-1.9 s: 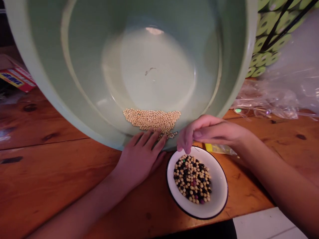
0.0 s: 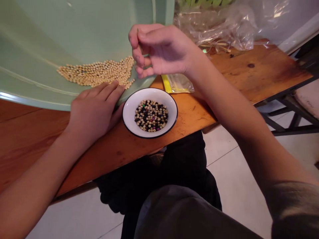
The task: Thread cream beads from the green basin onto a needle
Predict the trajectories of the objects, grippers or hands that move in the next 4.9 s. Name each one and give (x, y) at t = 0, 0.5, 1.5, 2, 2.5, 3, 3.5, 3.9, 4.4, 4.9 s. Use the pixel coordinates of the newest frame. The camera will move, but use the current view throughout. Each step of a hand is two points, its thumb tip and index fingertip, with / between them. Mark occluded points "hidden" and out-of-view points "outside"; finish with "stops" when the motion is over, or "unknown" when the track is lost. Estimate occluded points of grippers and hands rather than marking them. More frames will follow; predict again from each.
large green plastic basin: (75, 30) (82, 52) outside outside outside outside outside outside outside outside
thin metal needle: (138, 35) hidden hidden (130, 80) (131, 80) (131, 80) (130, 82) (131, 82) (135, 80) (135, 34)
right hand: (137, 42)/(134, 47) (141, 37)/(138, 49) (131, 69)/(126, 70) (133, 76)/(133, 81) (133, 77)/(133, 81) (134, 77)/(133, 82) (135, 78)/(134, 83) (136, 79)/(135, 84) (139, 78)/(130, 83) (135, 40)/(115, 25)

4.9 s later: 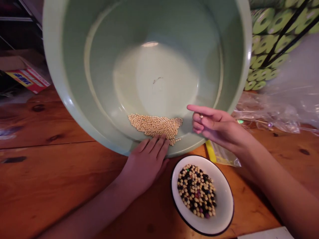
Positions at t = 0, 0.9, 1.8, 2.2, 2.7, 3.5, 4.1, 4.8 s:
large green plastic basin: (154, 66) (160, 67) (179, 65) (184, 67) (182, 68) (173, 70) (172, 72) (172, 73)
thin metal needle: (201, 118) hidden hidden hidden hidden (190, 135) (192, 135) (189, 137)
left hand: (167, 158)/(169, 141) (166, 159)/(176, 150) (171, 163)/(180, 153) (151, 138)/(148, 138) (143, 128)/(134, 113) (152, 140)/(149, 126) stops
right hand: (200, 121)/(188, 109) (204, 125)/(209, 131) (188, 129)/(182, 131) (188, 128)/(182, 130) (188, 128)/(181, 129) (197, 136)/(191, 139) stops

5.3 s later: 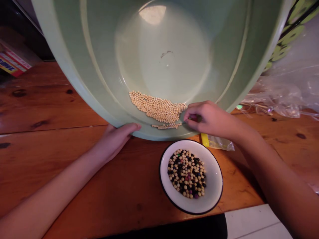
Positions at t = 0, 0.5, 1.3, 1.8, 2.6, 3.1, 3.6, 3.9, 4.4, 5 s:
large green plastic basin: (164, 48) (164, 48) (165, 47) (168, 41) (169, 43) (169, 47) (168, 50) (168, 51) stops
thin metal needle: (183, 121) (182, 122) (187, 113) (191, 105) (186, 109) (174, 124) (176, 125) (177, 124) stops
left hand: (142, 124)/(139, 110) (141, 124)/(139, 109) (142, 124)/(141, 111) (142, 123)/(142, 116) stops
right hand: (191, 123)/(186, 125) (189, 123)/(186, 126) (186, 122)/(176, 120) (190, 110)/(187, 107) (182, 113)/(173, 112) (181, 124)/(175, 128) (184, 123)/(178, 127) stops

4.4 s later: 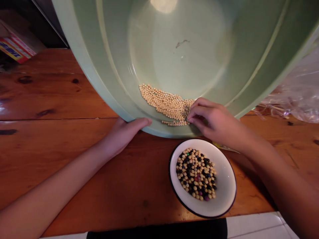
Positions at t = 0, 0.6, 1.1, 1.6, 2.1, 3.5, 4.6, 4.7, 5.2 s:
large green plastic basin: (183, 42) (184, 43) (183, 44) (184, 42) (188, 30) (186, 35) (184, 39) stops
right hand: (197, 121)/(190, 123) (195, 121)/(189, 123) (200, 123)/(186, 123) (196, 120)/(190, 124) (191, 127)/(181, 105) (191, 116)/(188, 119) (192, 119)/(188, 123) (192, 119)/(187, 123) (194, 121)/(186, 124)

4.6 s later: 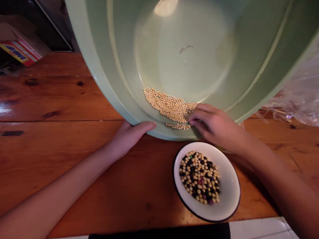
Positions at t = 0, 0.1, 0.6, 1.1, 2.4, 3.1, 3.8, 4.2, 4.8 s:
large green plastic basin: (188, 45) (188, 46) (188, 47) (188, 49) (187, 51) (187, 50) (195, 29) (196, 32) (194, 35)
left hand: (155, 121)/(154, 111) (155, 121)/(155, 114) (155, 121)/(154, 115) (156, 121)/(156, 116) (156, 121)/(156, 117) (156, 121)/(156, 118) (155, 121)/(155, 113) (156, 121)/(155, 112) (155, 121)/(156, 114)
right hand: (195, 122)/(191, 126) (195, 122)/(190, 126) (197, 124)/(189, 127) (203, 124)/(191, 125) (204, 124)/(191, 124) (195, 124)/(186, 126) (212, 111)/(217, 110) (213, 146)/(221, 159) (201, 138)/(191, 140)

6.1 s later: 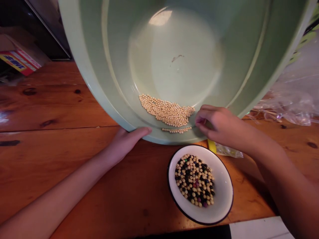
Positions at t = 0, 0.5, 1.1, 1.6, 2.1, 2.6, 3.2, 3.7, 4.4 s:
large green plastic basin: (179, 52) (179, 52) (179, 53) (179, 53) (182, 47) (182, 47) (181, 50) (179, 54) (178, 58)
thin metal needle: (194, 126) (193, 127) (195, 126) (198, 123) (203, 116) hidden hidden (188, 129) (186, 131)
right hand: (201, 126)/(199, 129) (199, 126)/(197, 129) (200, 126)/(201, 129) (206, 125)/(198, 129) (201, 120)/(190, 114) (202, 170)/(211, 186) (193, 125)/(188, 120) (193, 128)/(189, 133) (192, 130)/(189, 134)

